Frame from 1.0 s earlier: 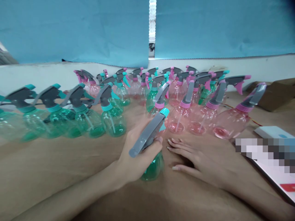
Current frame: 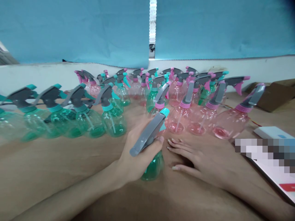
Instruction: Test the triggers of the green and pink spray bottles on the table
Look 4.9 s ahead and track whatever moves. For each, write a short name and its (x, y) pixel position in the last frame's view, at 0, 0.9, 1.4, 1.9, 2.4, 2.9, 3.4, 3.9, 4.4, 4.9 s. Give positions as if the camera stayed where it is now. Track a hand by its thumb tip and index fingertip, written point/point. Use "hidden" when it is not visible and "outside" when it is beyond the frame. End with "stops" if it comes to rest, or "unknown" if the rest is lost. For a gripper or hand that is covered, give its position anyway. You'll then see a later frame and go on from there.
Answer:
green spray bottle: (151, 147) (152, 148) (152, 149) (150, 150) (128, 151) (133, 125) (135, 117) (135, 114) (135, 110) (135, 110)
pink spray bottle: (160, 106) (160, 106) (160, 106) (160, 106) (160, 106) (160, 106) (160, 106) (160, 106) (160, 106) (158, 112)
right hand: (175, 168)/(169, 148) (174, 168)/(168, 148) (174, 167)/(168, 148) (167, 172)/(162, 149) (119, 177)/(133, 143) (126, 137)/(140, 125) (129, 125)/(141, 115) (129, 123)/(142, 112) (164, 119)/(168, 111) (153, 116)/(162, 107)

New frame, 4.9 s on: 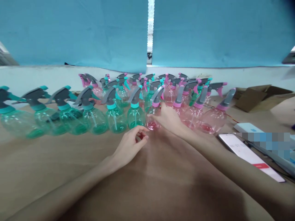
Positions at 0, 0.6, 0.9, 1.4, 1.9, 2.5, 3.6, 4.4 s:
pink spray bottle: (155, 110) (161, 127) (162, 135) (161, 136) (159, 135) stops
left hand: (146, 136)/(149, 134) (165, 128)/(158, 111) (171, 127)/(168, 120) (168, 129)/(168, 120) unknown
right hand: (151, 114)/(159, 107) (158, 137)/(162, 125) (153, 158)/(158, 131) (169, 167)/(164, 136) (172, 160)/(165, 143) stops

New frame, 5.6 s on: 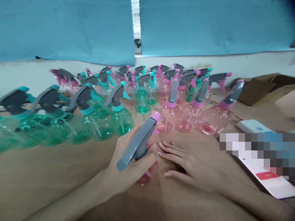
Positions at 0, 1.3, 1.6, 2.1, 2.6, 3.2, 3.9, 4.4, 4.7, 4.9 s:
left hand: (153, 145)/(156, 131) (150, 141)/(149, 137) (152, 142)/(153, 131) (156, 145)/(156, 129) (152, 146)/(154, 126) (153, 146)/(155, 125) (150, 149)/(153, 139) (152, 146)/(155, 129) (153, 144)/(154, 125) (155, 144)/(156, 125)

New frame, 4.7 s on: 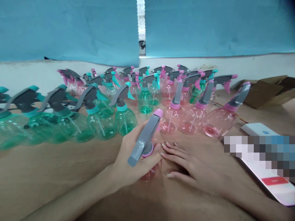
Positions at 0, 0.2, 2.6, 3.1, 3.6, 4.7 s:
left hand: (157, 144)/(159, 125) (159, 144)/(160, 125) (155, 148)/(158, 136) unknown

